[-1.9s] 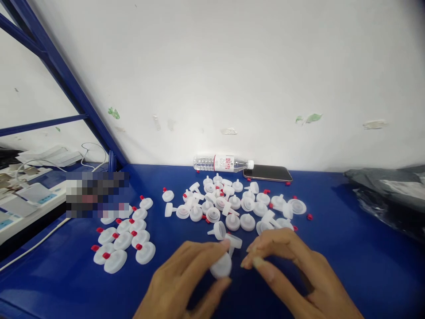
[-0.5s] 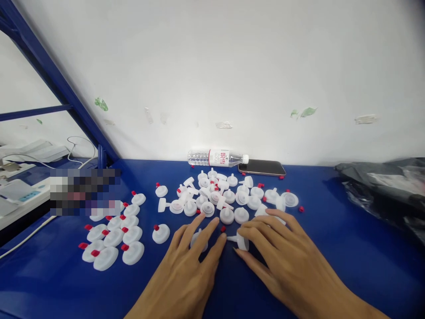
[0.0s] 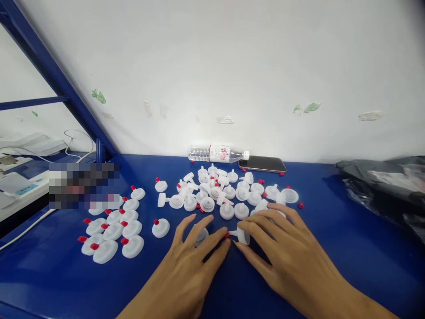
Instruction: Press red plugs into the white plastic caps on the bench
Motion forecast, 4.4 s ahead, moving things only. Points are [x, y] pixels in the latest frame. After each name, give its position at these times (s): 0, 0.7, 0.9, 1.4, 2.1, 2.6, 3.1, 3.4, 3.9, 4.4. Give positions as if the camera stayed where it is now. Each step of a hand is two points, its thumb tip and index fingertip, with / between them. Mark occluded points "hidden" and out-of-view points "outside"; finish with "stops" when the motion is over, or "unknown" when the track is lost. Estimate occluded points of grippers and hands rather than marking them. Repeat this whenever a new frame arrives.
white plastic spout cap: [242, 235] [243, 241] [246, 236] [246, 249] [204, 229] [145, 214] stops
white plastic spout cap: [162, 200] [162, 200] [162, 200] [162, 200] [162, 200] [162, 200] [162, 200] [162, 200] [157, 216] [219, 280]
small red plug: [227, 235] hidden hidden hidden hidden hidden hidden hidden hidden [137, 208]
left hand: [201, 257]/[230, 242] [204, 247]/[224, 244] [200, 244]/[220, 240] [206, 263]/[229, 258] [175, 233]/[190, 229] [140, 207]/[147, 213] [147, 205]/[150, 197] [163, 203]/[164, 189] [157, 224]/[154, 208] [206, 286]/[217, 280]
right hand: [242, 236]/[238, 230] [244, 242]/[244, 236] [246, 236]/[244, 231] [242, 247]/[242, 240] [252, 245]/[236, 226] [258, 233]/[243, 225] [253, 249]/[237, 245] [248, 247]/[234, 244] [242, 249]/[226, 241] [231, 220]/[206, 216]

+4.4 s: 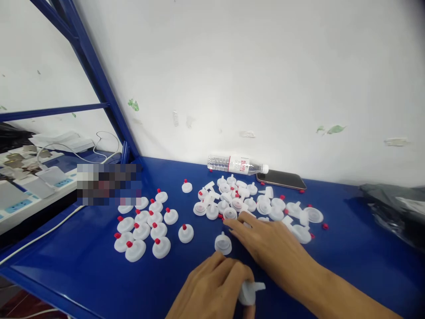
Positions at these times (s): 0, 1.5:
white plastic spout cap: [248, 292] [234, 261]
left hand: [232, 296]/[247, 291] [231, 271]/[238, 251]
right hand: [254, 232]/[228, 225] [236, 245]/[234, 243]

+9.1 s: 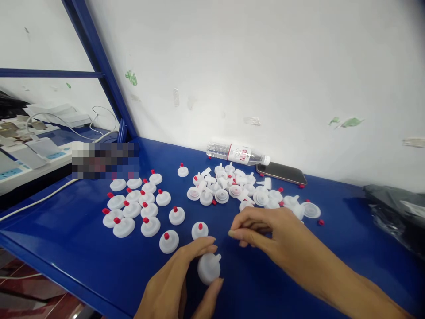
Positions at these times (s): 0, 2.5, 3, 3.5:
white plastic spout cap: [209, 268] [186, 220] stops
right hand: [230, 231]/[231, 240] [244, 235]/[244, 241] [263, 220]/[263, 216] [240, 244]/[239, 255]

